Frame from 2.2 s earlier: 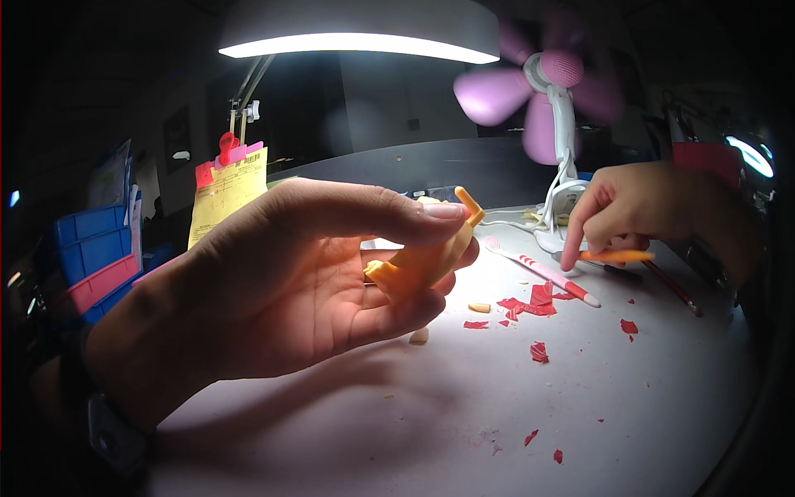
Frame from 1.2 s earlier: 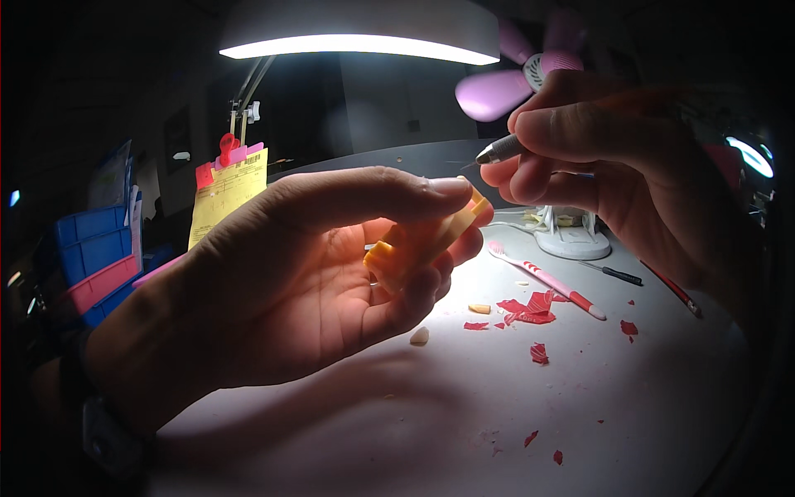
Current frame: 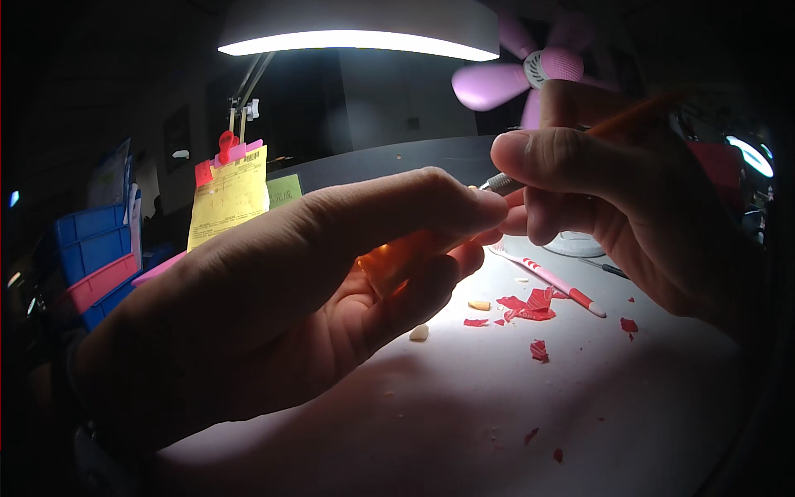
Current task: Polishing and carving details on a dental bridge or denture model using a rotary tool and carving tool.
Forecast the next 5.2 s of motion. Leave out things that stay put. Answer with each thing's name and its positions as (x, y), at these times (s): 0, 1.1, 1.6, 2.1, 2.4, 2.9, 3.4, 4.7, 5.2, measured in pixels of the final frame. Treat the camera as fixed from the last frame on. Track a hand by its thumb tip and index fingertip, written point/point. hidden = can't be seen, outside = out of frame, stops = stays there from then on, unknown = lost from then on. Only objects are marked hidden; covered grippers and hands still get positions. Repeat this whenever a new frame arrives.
yellow-orange dental arch model: (395, 261) (444, 274) (468, 215) (436, 293) (463, 216) (436, 296) (433, 323) (432, 339) (483, 377)
orange-handled carving knife: (596, 132) (583, 132) (588, 139) (591, 136) (591, 140) (589, 148) (588, 177) (582, 185) (650, 252)
left hand: (528, 163)/(485, 227) (529, 223)/(486, 254) (527, 217)/(480, 271) (542, 216)/(487, 266) (540, 223)/(479, 276) (532, 215)/(483, 258) (510, 254)/(478, 308) (515, 327)/(476, 325) (492, 382)/(460, 337)
right hand: (505, 110)/(523, 160) (532, 117)/(534, 153) (530, 129)/(537, 180) (529, 149)/(516, 177) (506, 135)/(517, 170) (488, 171)/(531, 192) (503, 236)/(558, 225) (492, 216)/(536, 225) (571, 289)/(589, 269)

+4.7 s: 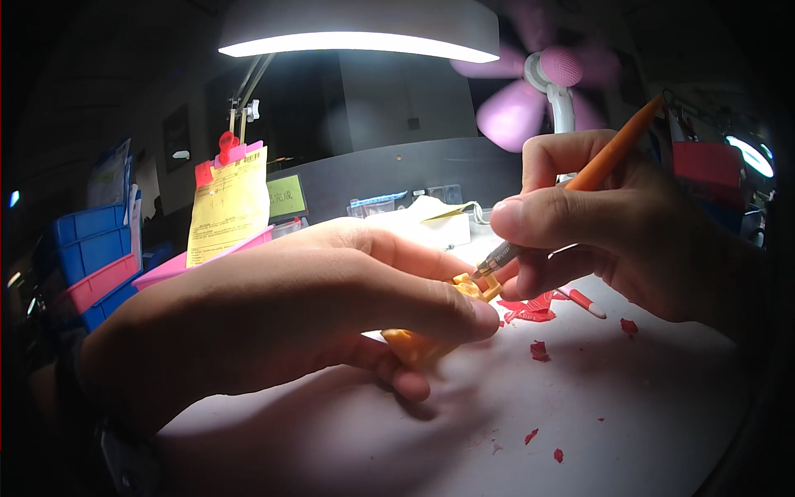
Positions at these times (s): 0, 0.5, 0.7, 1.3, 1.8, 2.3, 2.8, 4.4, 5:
yellow-orange dental arch model: (435, 338) (486, 376) stops
orange-handled carving knife: (584, 183) (651, 249) (649, 282) (646, 303) (646, 301) (638, 287) (650, 315) (648, 323) (647, 300)
left hand: (518, 324)/(478, 324) (495, 380)/(462, 336) (489, 391)/(459, 336) (493, 404)/(462, 326) (494, 421)/(468, 320) (502, 442)/(480, 309) (489, 424)/(464, 289) (533, 440)/(509, 290) (492, 422)/(470, 299)
right hand: (494, 214)/(538, 223) (573, 286)/(591, 267) (565, 321)/(588, 296) (570, 358)/(584, 334) (565, 358)/(575, 328) (567, 348)/(569, 305) (567, 310)/(570, 259) (570, 300)/(565, 280) (574, 248)/(566, 254)

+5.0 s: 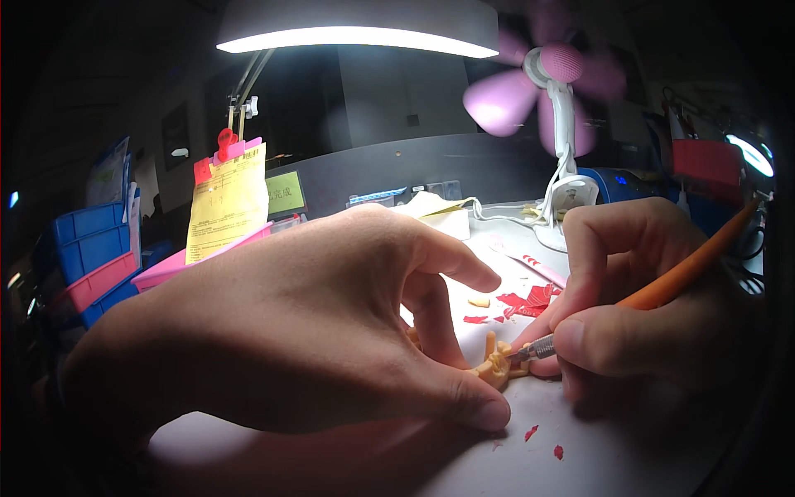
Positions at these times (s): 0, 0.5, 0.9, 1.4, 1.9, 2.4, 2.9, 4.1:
yellow-orange dental arch model: (489, 370) (490, 369) (490, 369) (491, 315) (473, 297) (471, 307) (488, 216) (498, 202)
orange-handled carving knife: (648, 296) (652, 306) (647, 287) (658, 204) (590, 241) (595, 248) (617, 145) (630, 135)
left hand: (493, 418)/(470, 294) (528, 437)/(509, 292) (510, 438)/(502, 292) (488, 431)/(513, 272) (428, 164)/(399, 109) (410, 159)/(388, 141) (471, 201)/(447, 166) (527, 209)/(478, 203)
right hand: (575, 243)/(567, 250) (570, 231)/(561, 254) (589, 246)/(578, 269) (534, 149)/(537, 220) (512, 314)/(508, 281) (517, 334)/(501, 301) (513, 182)/(495, 200) (516, 135)/(490, 191)

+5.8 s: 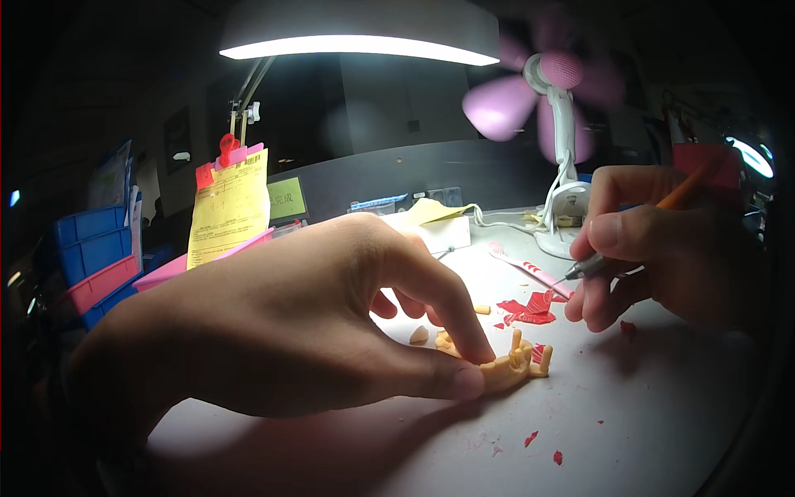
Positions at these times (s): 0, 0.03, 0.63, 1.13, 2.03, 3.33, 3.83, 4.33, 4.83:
orange-handled carving knife: (661, 209) (666, 211) (650, 281) (655, 294) (658, 302) (660, 311) (663, 303) (658, 294) (661, 308)
left hand: (480, 385)/(467, 357) (480, 385)/(465, 358) (491, 374)/(479, 350) (494, 374)/(481, 349) (502, 390)/(488, 364) (481, 395)/(477, 367) (464, 394)/(471, 358) (456, 404)/(468, 361) (484, 394)/(480, 366)
right hand: (585, 232)/(582, 250) (588, 242)/(588, 254) (572, 333)/(595, 315) (569, 345)/(593, 334) (560, 356)/(588, 345) (551, 355)/(590, 307) (566, 373)/(596, 312) (568, 349)/(603, 333) (573, 362)/(603, 327)

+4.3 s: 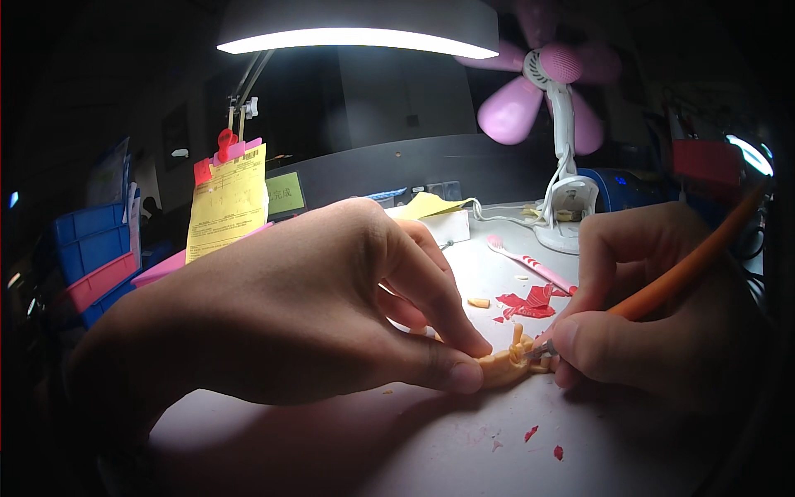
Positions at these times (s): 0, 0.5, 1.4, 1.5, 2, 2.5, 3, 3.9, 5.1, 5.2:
orange-handled carving knife: (658, 288) (661, 302) (656, 276) (656, 281) (658, 284) (656, 279) (661, 293) (661, 284) (666, 306) (666, 304)
left hand: (457, 398)/(468, 355) (486, 387)/(481, 360) (474, 377)/(476, 352) (482, 380)/(483, 354) (484, 386)/(488, 356) (467, 389)/(474, 354) (487, 393)/(447, 367) (478, 421)/(467, 372) (468, 424)/(462, 367) (458, 425)/(455, 367)
right hand: (568, 343)/(604, 326) (574, 356)/(604, 321) (562, 346)/(593, 326) (558, 341)/(592, 323) (545, 332)/(580, 324) (546, 352)/(584, 340) (534, 371)/(574, 360) (564, 339)/(603, 319) (569, 343)/(608, 322) (563, 340)/(604, 320)

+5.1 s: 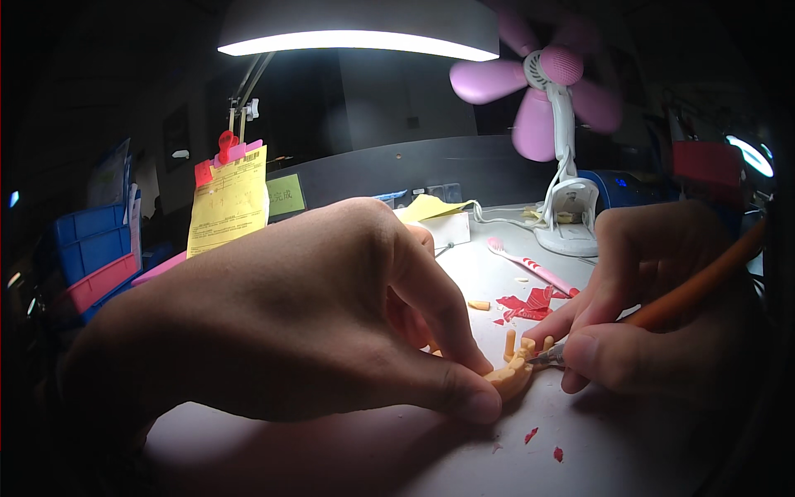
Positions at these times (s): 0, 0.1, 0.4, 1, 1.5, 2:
orange-handled carving knife: (666, 308) (666, 307) (668, 303) (666, 295) (665, 327) (666, 308)
left hand: (468, 427)/(463, 369) (459, 427)/(455, 369) (521, 450)/(512, 378) (480, 422)/(472, 372) (497, 443)/(491, 380) unknown
right hand: (570, 346)/(608, 324) (563, 343)/(604, 323) (573, 355)/(615, 334) (569, 354)/(609, 335) (562, 360)/(606, 340) (557, 365)/(601, 346)

